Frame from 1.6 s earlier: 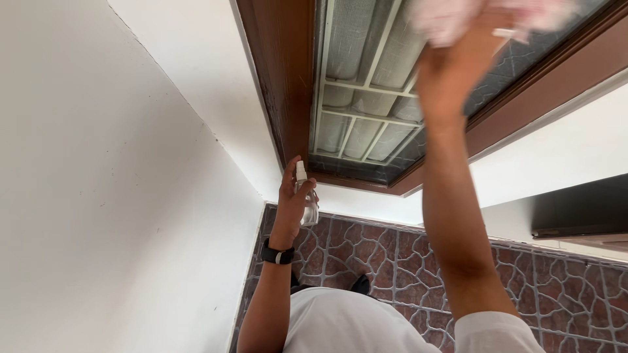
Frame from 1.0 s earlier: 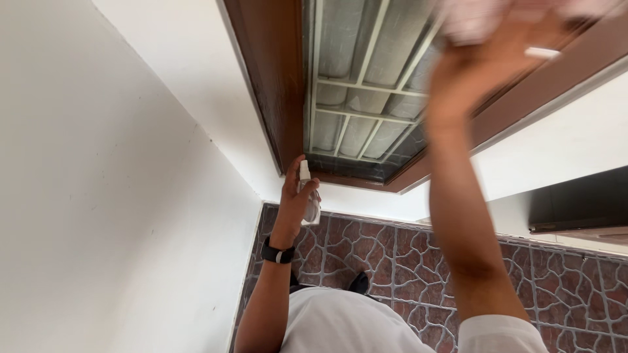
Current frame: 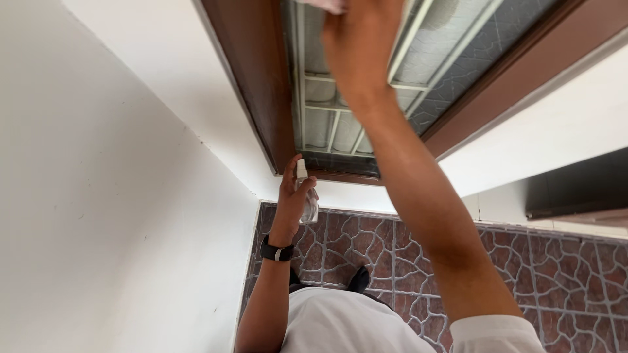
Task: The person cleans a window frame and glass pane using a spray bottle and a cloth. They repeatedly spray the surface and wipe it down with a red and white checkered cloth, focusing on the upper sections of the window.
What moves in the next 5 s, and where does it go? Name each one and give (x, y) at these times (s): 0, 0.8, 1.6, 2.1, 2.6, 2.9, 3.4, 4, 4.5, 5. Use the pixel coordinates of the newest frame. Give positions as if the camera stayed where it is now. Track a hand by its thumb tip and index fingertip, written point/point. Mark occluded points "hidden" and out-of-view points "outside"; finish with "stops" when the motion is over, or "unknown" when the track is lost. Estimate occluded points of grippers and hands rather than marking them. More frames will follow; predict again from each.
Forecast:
red and white checkered cloth: (324, 5) outside (404, 5) (322, 80) (412, 39) (446, 89) (552, 17) (541, 13) outside outside
left hand: (313, 180)/(301, 156) (304, 183)/(290, 159) (298, 182)/(283, 159) (305, 181)/(292, 157) (309, 180)/(295, 156) (318, 180)/(305, 156) (319, 180)/(306, 156) (321, 173)/(309, 147) (307, 176)/(295, 152) (312, 176)/(299, 155)
right hand: (367, 1)/outside outside (384, 40)/outside (333, 112)/(321, 90) (422, 73)/(412, 47) (423, 99)/(457, 78) (490, 52)/(555, 23) (499, 41)/(560, 15) outside outside

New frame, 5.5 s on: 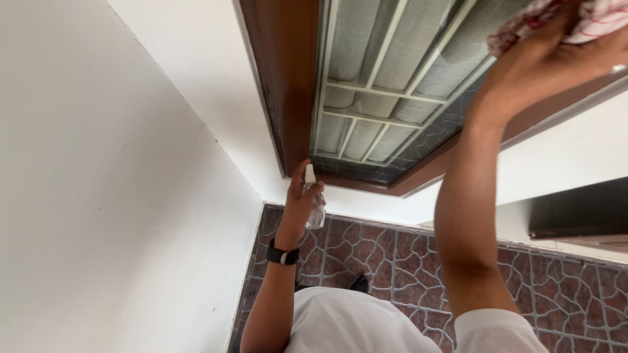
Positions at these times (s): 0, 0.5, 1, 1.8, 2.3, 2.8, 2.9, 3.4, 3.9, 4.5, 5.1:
small clear spray bottle: (314, 202) (324, 206) (324, 210) (340, 212) (337, 209) (330, 206) (334, 207) (330, 206) (328, 207) (333, 210) (335, 206)
red and white checkered cloth: (559, 20) (319, 14) (524, 45) (485, 100) (559, 46) (560, 46) (536, 41) (502, 44) (532, 51) (530, 54) (495, 65)
left hand: (321, 185)/(310, 160) (333, 190)/(323, 166) (333, 195)/(324, 169) (352, 197)/(344, 172) (350, 193)/(340, 167) (343, 190)/(333, 162) (346, 194)/(337, 169) (342, 188)/(333, 163) (338, 191)/(328, 166) (346, 194)/(337, 169) (346, 191)/(335, 165)
right hand: (574, 11)/(616, 8) (331, 19)/outside (522, 42)/(580, 1) (448, 103)/(517, 108) (506, 57)/(569, 35) (516, 58)/(594, 25) (502, 48)/(575, 24) (498, 34)/(514, 17) (535, 36)/(540, 33) (537, 43)/(551, 34) (468, 81)/(499, 64)

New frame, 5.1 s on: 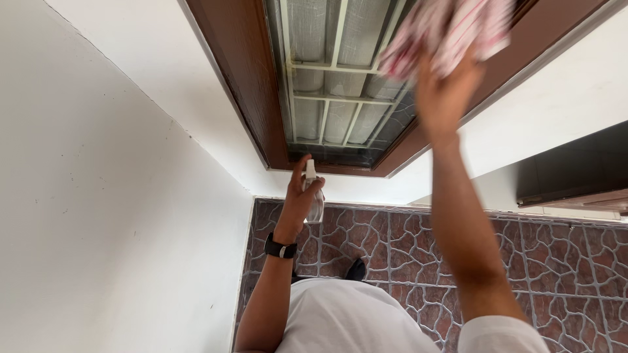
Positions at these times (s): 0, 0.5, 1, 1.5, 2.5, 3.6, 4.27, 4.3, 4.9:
small clear spray bottle: (314, 197) (311, 194) (311, 191) (295, 190) (306, 191) (294, 194) (298, 193) (298, 193) (305, 192)
red and white checkered cloth: (451, 34) (356, 186) (342, 184) (353, 177) (494, 25) (459, 31) (457, 22) (455, 22) (436, 7)
left hand: (322, 181)/(310, 156) (329, 194)/(303, 146) (331, 186)/(305, 148) (302, 176)/(271, 150) (312, 173)/(293, 147) (298, 173)/(280, 152) (302, 173)/(287, 151) (302, 173)/(287, 152) (310, 171)/(295, 150)
right hand: (428, 54)/(454, 32) (366, 188)/(343, 167) (377, 184)/(347, 151) (360, 176)/(357, 154) (463, 34)/(520, 10) (436, 41)/outside outside outside (434, 3)/outside

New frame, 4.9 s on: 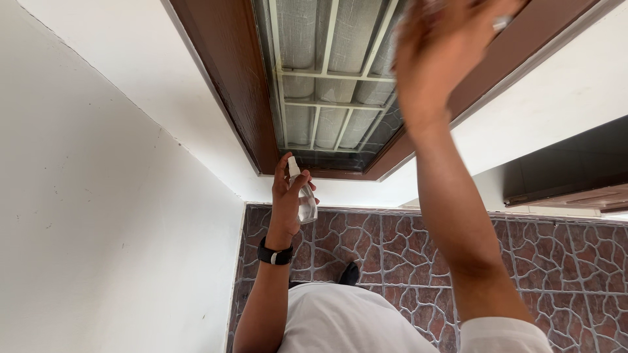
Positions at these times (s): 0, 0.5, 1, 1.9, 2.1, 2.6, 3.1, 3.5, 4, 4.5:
small clear spray bottle: (303, 195) (298, 194) (297, 192) (298, 194) (297, 195) (295, 196) (290, 196) (283, 192) (279, 193) (276, 195)
red and white checkered cloth: (432, 10) (439, 9) (452, 9) (476, 7) (463, 0) outside outside outside outside outside
left hand: (308, 174)/(292, 154) (300, 173)/(285, 152) (300, 173)/(285, 151) (304, 173)/(288, 153) (302, 174)/(285, 154) (300, 175)/(282, 156) (293, 175)/(274, 157) (284, 173)/(267, 153) (278, 172)/(260, 154) (275, 174)/(256, 156)
right hand: (430, 6)/outside (462, 9)/outside (456, 14)/outside (483, 6)/outside outside outside outside outside (310, 10)/outside outside

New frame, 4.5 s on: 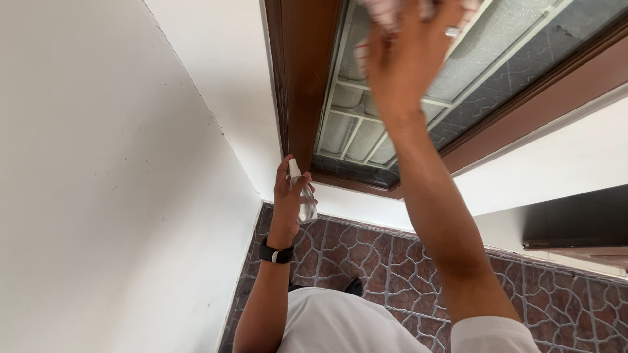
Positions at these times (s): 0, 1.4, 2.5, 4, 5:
red and white checkered cloth: (402, 14) (546, 35) (547, 51) (416, 53) (476, 11)
left hand: (308, 176)/(292, 155) (318, 177)/(304, 156) (315, 178)/(301, 157) (321, 177)/(308, 154) (313, 179)/(299, 159)
right hand: (394, 9)/outside (567, 27)/outside (488, 67)/(549, 67) (422, 79)/(419, 45) (423, 30)/outside

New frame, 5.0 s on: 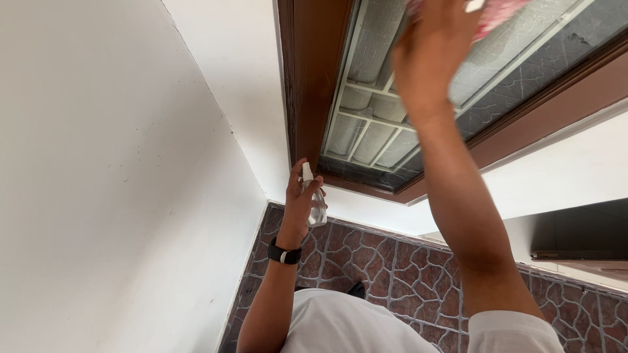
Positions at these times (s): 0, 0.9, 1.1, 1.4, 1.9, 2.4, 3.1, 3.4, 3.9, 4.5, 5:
small clear spray bottle: (314, 200) (302, 203) (307, 203) (308, 201) (325, 202) (315, 199) (309, 198) (316, 198) (322, 200) (323, 203) (330, 201)
red and white checkered cloth: (486, 12) (472, 22) (469, 25) (412, 81) (353, 78) (350, 68) (363, 83) (415, 71) (460, 83) (527, 79) (509, 56)
left hand: (320, 179)/(306, 159) (306, 183)/(293, 164) (312, 182)/(299, 162) (313, 182)/(300, 161) (335, 183)/(323, 161) (321, 180)/(309, 159) (315, 178)/(301, 158) (323, 179)/(310, 159) (329, 180)/(315, 160) (332, 184)/(318, 164) (340, 181)/(327, 161)

